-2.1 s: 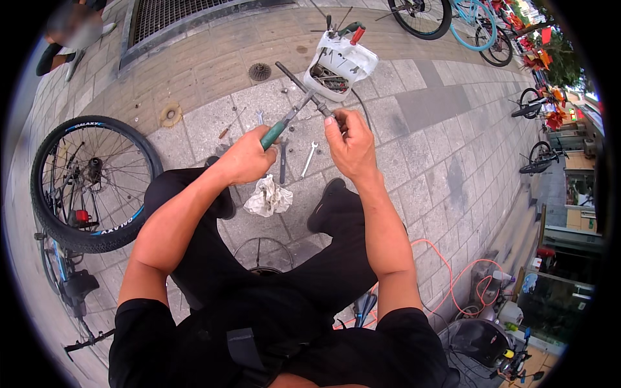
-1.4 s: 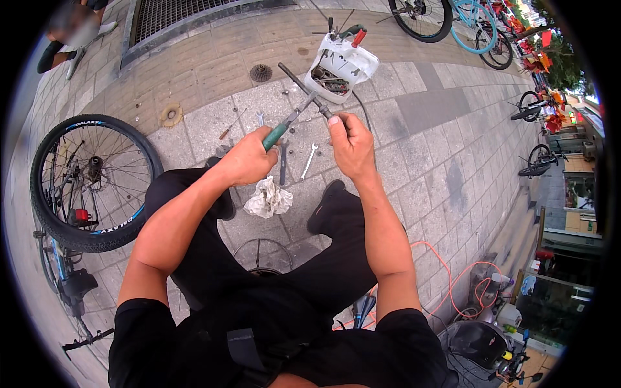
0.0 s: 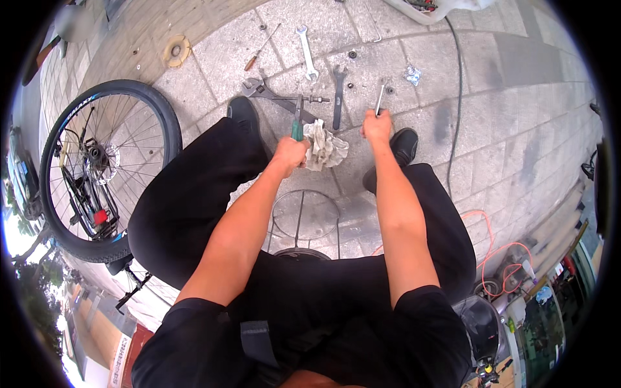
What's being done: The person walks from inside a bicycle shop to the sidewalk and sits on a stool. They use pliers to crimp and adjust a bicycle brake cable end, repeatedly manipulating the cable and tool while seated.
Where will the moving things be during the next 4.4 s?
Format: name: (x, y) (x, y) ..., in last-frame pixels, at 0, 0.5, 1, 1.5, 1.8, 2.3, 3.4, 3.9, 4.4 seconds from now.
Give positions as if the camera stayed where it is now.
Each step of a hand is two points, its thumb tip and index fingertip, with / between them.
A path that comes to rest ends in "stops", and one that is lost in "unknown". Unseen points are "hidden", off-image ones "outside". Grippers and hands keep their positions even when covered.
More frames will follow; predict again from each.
green-handled pliers: (298, 120) (295, 109) (286, 142) (253, 158) (147, 144) (133, 144) (277, 151) (271, 160) (271, 168)
bicycle hub axle with nuts: (302, 99) (293, 82) (283, 105) (262, 92) (122, 62) (131, 63) (288, 43) (253, 50) (268, 63)
silver open-end wrench: (380, 99) (341, 100) (311, 123) (294, 124) (193, 107) (190, 138) (326, 140) (330, 153) (325, 164)
flat steel open-end wrench: (307, 53) (307, 53) (307, 53) (307, 53) (307, 53) (306, 50) (377, 178) (386, 197) (373, 194)
left hand: (308, 144)/(306, 149) (316, 136)/(314, 142) (316, 157)/(313, 172) (301, 224)/(295, 187) (200, 182)/(212, 175) (172, 193)/(194, 180) (320, 212)/(336, 201) (314, 224)/(337, 202) (322, 238)/(330, 197)
right hand: (367, 109)/(373, 112) (349, 131)/(353, 119) (326, 160)/(318, 147) (284, 178)/(275, 170) (313, 62)/(300, 65) (305, 65)/(316, 61) (347, 155)/(331, 142) (372, 154)/(327, 125) (382, 132)/(328, 131)

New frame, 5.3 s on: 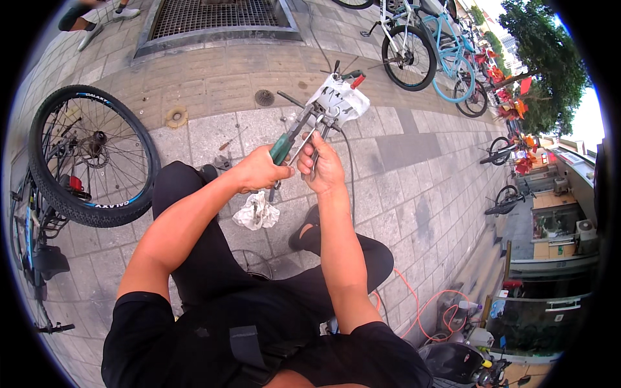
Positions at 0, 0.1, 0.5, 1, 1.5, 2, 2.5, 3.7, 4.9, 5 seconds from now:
green-handled pliers: (290, 137) (290, 137) (289, 141) (292, 147) (292, 150) (291, 148) (288, 140) (286, 135) (290, 138) (291, 138)
bicycle hub axle with nuts: (309, 110) (309, 111) (312, 113) (318, 121) (319, 123) (316, 119) (309, 110) stops
silver open-end wrench: (304, 144) (303, 144) (304, 147) (304, 158) (305, 160) (303, 156) (300, 148) (301, 142) stops
flat steel open-end wrench: (320, 145) (320, 146) (339, 152) (348, 152) (347, 151) (340, 151) (326, 149) stops
left hand: (293, 173)/(282, 168) (293, 173)/(282, 168) (292, 178)/(286, 173) (289, 186)/(283, 182) (289, 188)/(283, 184) (290, 185)/(284, 179) (289, 175)/(282, 162) (289, 170)/(283, 156) (293, 167)/(285, 164) (293, 167)/(285, 163)
right hand: (318, 132)/(305, 137) (319, 133)/(305, 138) (342, 152)/(327, 160) (349, 156)/(353, 155) (345, 155)/(349, 155) (339, 155)/(336, 157) (331, 153)/(312, 163) (322, 160)/(308, 162) stops

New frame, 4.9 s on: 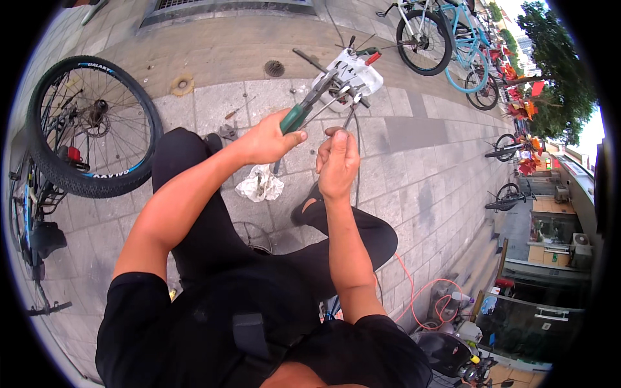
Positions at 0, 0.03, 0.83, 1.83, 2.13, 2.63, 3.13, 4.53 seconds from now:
green-handled pliers: (305, 107) (305, 107) (298, 106) (299, 104) (302, 111) (308, 117) (309, 118) (282, 158)
bicycle hub axle with nuts: (332, 78) (331, 77) (319, 76) (322, 73) (331, 83) (336, 91) (335, 93) (307, 138)
silver open-end wrench: (320, 111) (320, 110) (312, 106) (311, 105) (313, 113) (316, 122) (316, 122) (290, 163)
flat steel open-end wrench: (347, 120) (347, 120) (337, 114) (357, 123) (359, 118) (366, 120) (363, 123) (336, 166)
left hand: (306, 137)/(297, 133) (305, 137)/(297, 132) (298, 124)/(290, 122) (300, 129)/(295, 130) (305, 142)/(304, 142) (306, 150)/(307, 148) (304, 151)/(307, 149) (290, 189)/(288, 196)
right hand: (343, 133)/(327, 134) (343, 132)/(327, 133) (333, 127)/(311, 132) (351, 135)/(345, 130) (361, 125)/(361, 122) (365, 126)/(370, 123) (363, 129)/(366, 127) (346, 171)/(334, 187)

